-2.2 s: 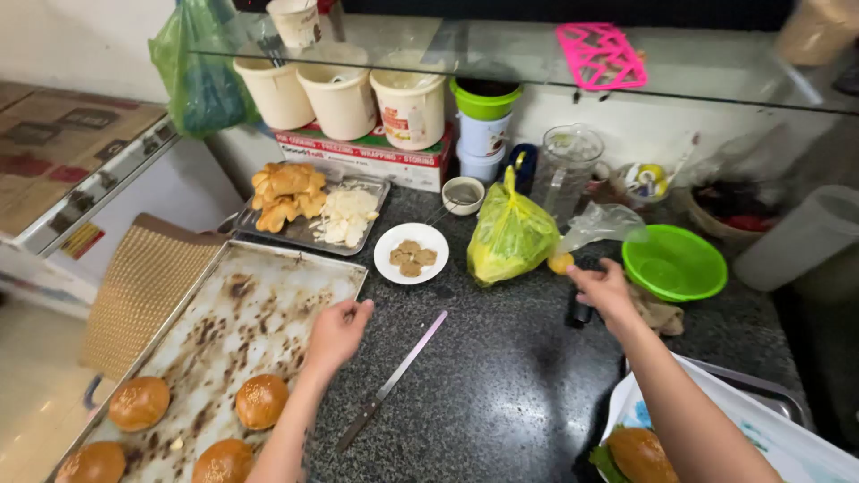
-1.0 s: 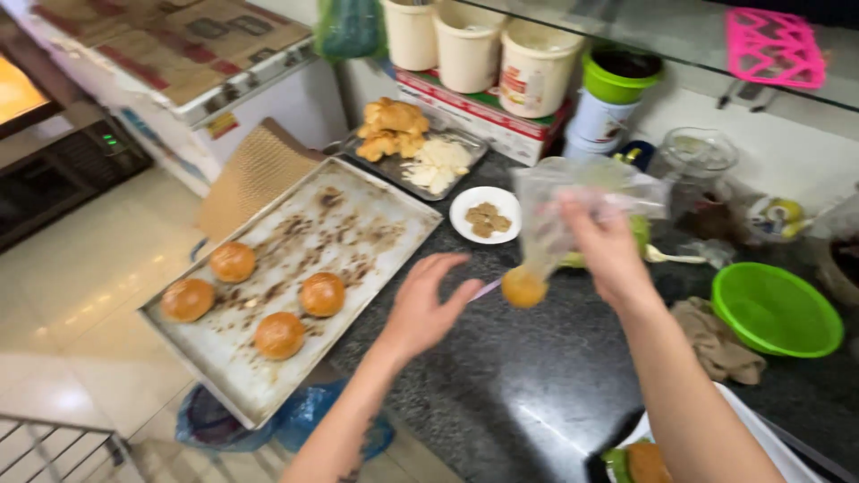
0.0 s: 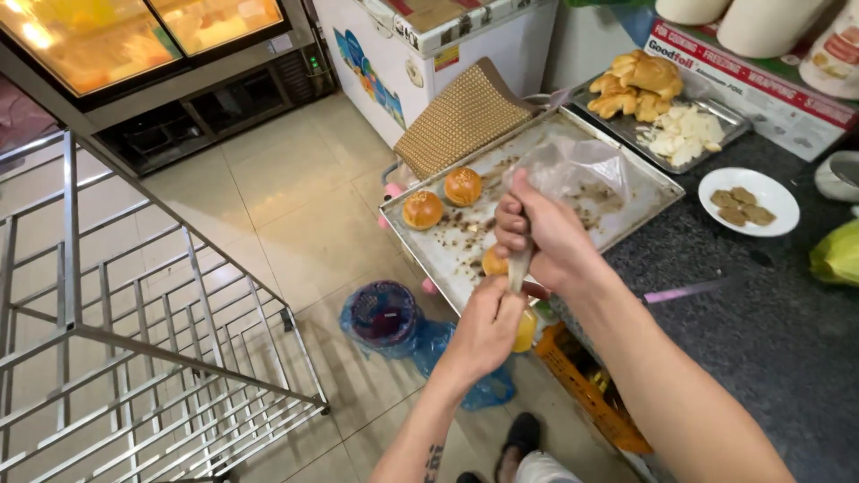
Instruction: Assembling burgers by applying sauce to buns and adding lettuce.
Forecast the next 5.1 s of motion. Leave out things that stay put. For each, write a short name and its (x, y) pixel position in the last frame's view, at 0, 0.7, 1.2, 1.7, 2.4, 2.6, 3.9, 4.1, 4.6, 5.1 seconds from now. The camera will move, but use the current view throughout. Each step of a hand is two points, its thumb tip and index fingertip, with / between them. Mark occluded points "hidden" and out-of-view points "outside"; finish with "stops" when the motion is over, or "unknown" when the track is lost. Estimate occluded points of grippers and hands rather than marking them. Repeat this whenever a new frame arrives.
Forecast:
piping bag of yellow sauce: (537, 235) (526, 155) (433, 165) (400, 152) (396, 149) (415, 154) (447, 169) (445, 171) (441, 163) (387, 127)
sesame burger bun: (495, 262) (495, 262) (495, 262) (495, 262) (495, 262) (495, 262) (515, 164) (514, 165) (521, 175) (511, 185)
left hand: (520, 298)/(533, 310) (553, 76)/(571, 126) (447, 132)/(465, 157) (384, 110)/(396, 146) (386, 98)/(406, 127) (390, 116)/(405, 139) (475, 176)/(488, 147) (476, 164)/(486, 155) (457, 157)/(462, 139) (406, 84)/(420, 133)
right hand: (523, 162)/(520, 209) (512, 112)/(503, 138) (474, 182)/(483, 163) (438, 181)/(442, 173) (456, 181)/(454, 181) (481, 183)/(478, 182) (482, 166)/(516, 123) (497, 155)/(521, 129) (513, 174)/(531, 149) (506, 190)/(529, 164)

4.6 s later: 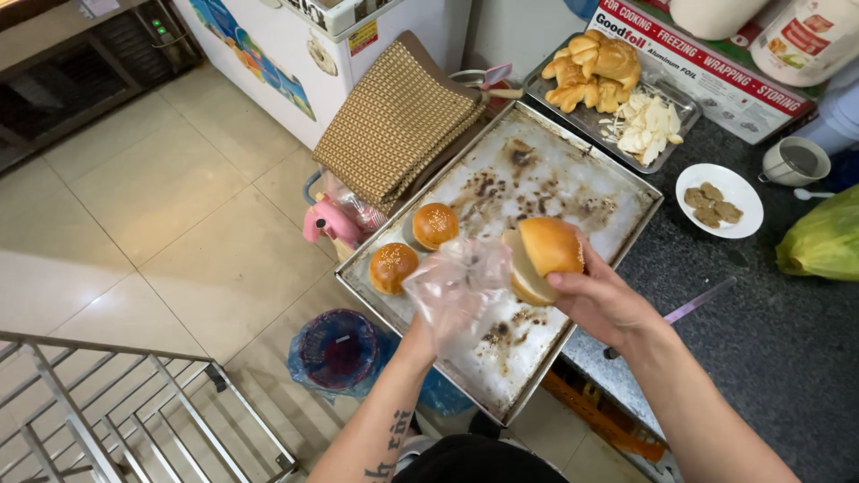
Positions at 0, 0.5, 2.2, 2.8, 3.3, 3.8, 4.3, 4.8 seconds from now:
piping bag of yellow sauce: (459, 282) (397, 281) (405, 280) (357, 273) (338, 285) (366, 278) (406, 265) (413, 276)
sesame burger bun: (544, 259) (531, 272) (538, 279) (489, 274) (456, 307) stops
sesame burger bun: (550, 275) (550, 275) (550, 275) (550, 275) (550, 275) (545, 268) (529, 273) (534, 288)
left hand: (482, 273)/(481, 242) (419, 210)/(451, 278) (438, 243)/(463, 281) (302, 222)/(338, 252) (281, 238)/(317, 265) (307, 228)/(342, 260) (366, 203)/(408, 245) (445, 212)/(472, 266)
right hand: (552, 278)/(549, 223) (540, 293)/(543, 236) (556, 295)/(550, 231) (481, 287)/(512, 252) (448, 314)/(486, 280) (523, 284)/(564, 250) (536, 286)/(539, 247) (544, 306)/(541, 247)

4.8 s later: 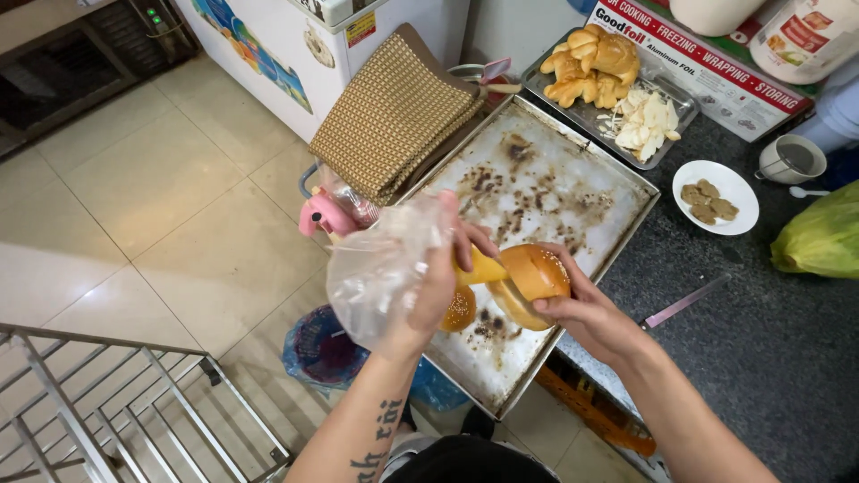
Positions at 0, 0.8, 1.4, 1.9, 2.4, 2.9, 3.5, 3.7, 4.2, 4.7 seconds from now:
piping bag of yellow sauce: (409, 268) (447, 275) (396, 258) (415, 300) (376, 258) (338, 262) (423, 258) (441, 269) (503, 292) (739, 317)
sesame burger bun: (530, 283) (535, 270) (527, 275) (526, 275) (529, 249) (483, 241) stops
left hand: (442, 204)/(469, 259) (436, 226)/(482, 213) (444, 240)/(456, 250) (453, 272)/(469, 263) (310, 195)/(361, 214) (268, 196)/(303, 211) (384, 183)/(412, 206) (414, 189)/(437, 217) (596, 249)/(616, 271) outside
right hand: (540, 301)/(538, 242) (549, 285)/(546, 226) (543, 291)/(547, 227) (539, 290)/(542, 228) (520, 256)/(544, 221) (469, 242)/(504, 223) (506, 278)/(500, 267) (526, 295)/(522, 291) (634, 317)/(639, 332) outside

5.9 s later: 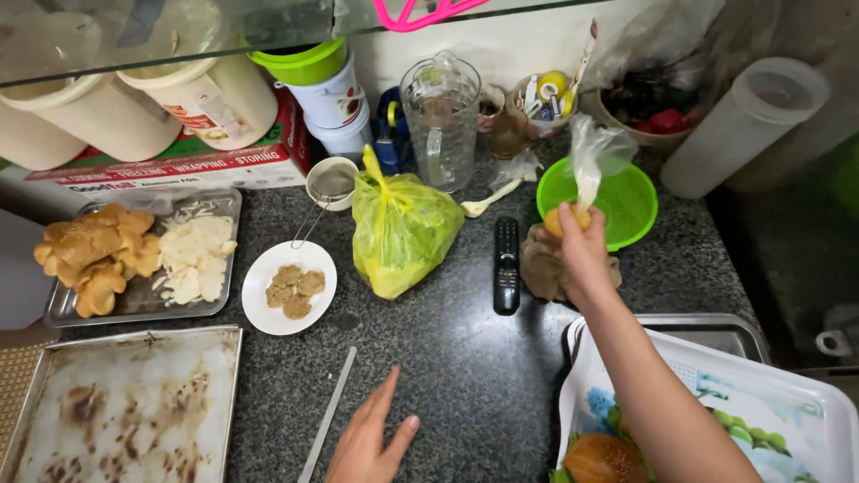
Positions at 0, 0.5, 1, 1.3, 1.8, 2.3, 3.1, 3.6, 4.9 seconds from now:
piping bag of yellow sauce: (577, 195) (622, 133) (621, 121) stops
yellow plastic bag of lettuce: (401, 231) (401, 231) (401, 231) (401, 231) (399, 234) (387, 244) (418, 252) (418, 270) (432, 288)
right hand: (566, 208)/(574, 202) (616, 128)/(609, 130) (540, 205)/(529, 202) (459, 256)/(452, 251) (375, 251)/(394, 218) (383, 267)/(389, 252) (441, 305)/(442, 299) (441, 292)/(442, 280) (468, 335)/(475, 325)

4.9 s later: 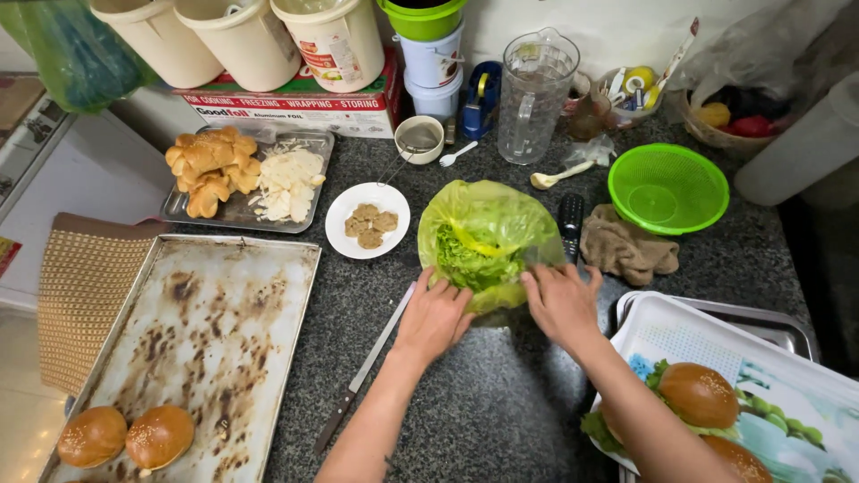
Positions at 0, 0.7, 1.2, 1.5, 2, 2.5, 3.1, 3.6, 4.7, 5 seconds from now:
green lettuce leaf: hidden hidden (490, 260) (481, 289) (341, 359) (235, 451) outside outside outside outside
left hand: (468, 317)/(461, 302) (463, 293)/(449, 278) (469, 291)/(465, 286) (461, 348)/(437, 322) (315, 349)/(319, 333) (224, 429)/(219, 410) outside outside outside outside
right hand: (523, 278)/(530, 274) (505, 311)/(506, 301) (506, 278)/(477, 276) (494, 287)/(490, 282) (350, 430)/(331, 406) (238, 416)/(243, 413) outside outside outside outside

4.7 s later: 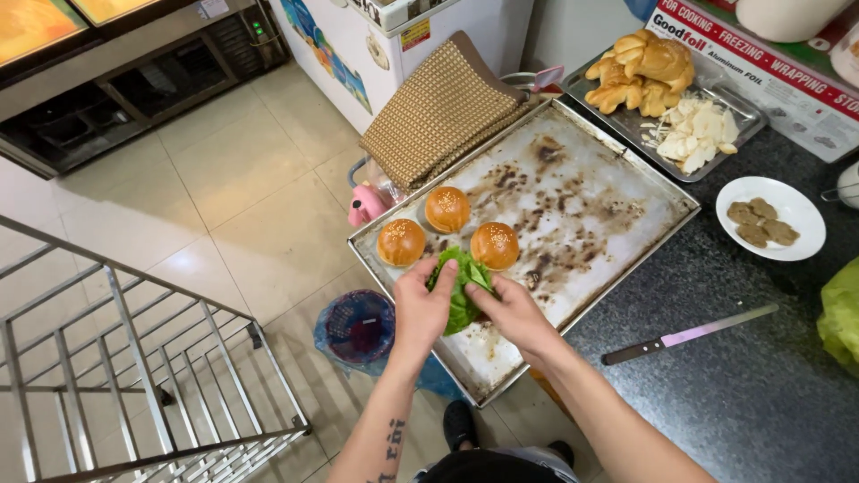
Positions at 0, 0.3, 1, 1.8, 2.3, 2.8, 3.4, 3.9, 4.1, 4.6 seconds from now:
sesame burger bun: (447, 291) (447, 291) (447, 291) (485, 282) (540, 287) (577, 303) (567, 305) (538, 311) (526, 310) (461, 298)
green lettuce leaf: (460, 286) (456, 286) (397, 300) (448, 292) (484, 288) (533, 307) (531, 320) (515, 320) (500, 313) (434, 301)
left hand: (453, 267)/(454, 266) (467, 279)/(459, 280) (410, 295)/(404, 293) (455, 281)/(444, 276) (487, 276)/(476, 272) (541, 296)/(526, 282) (536, 285)/(488, 243) (508, 283)/(500, 277) (475, 267)/(482, 262) (394, 295)/(386, 283)
right hand: (472, 286)/(465, 287) (462, 289)/(461, 275) (462, 292)/(484, 273) (455, 307)/(486, 256) (531, 316)/(549, 257) (580, 335)/(576, 273) (556, 334)/(589, 270) (557, 314)/(555, 272) (532, 321)/(550, 267) (453, 288)/(495, 279)

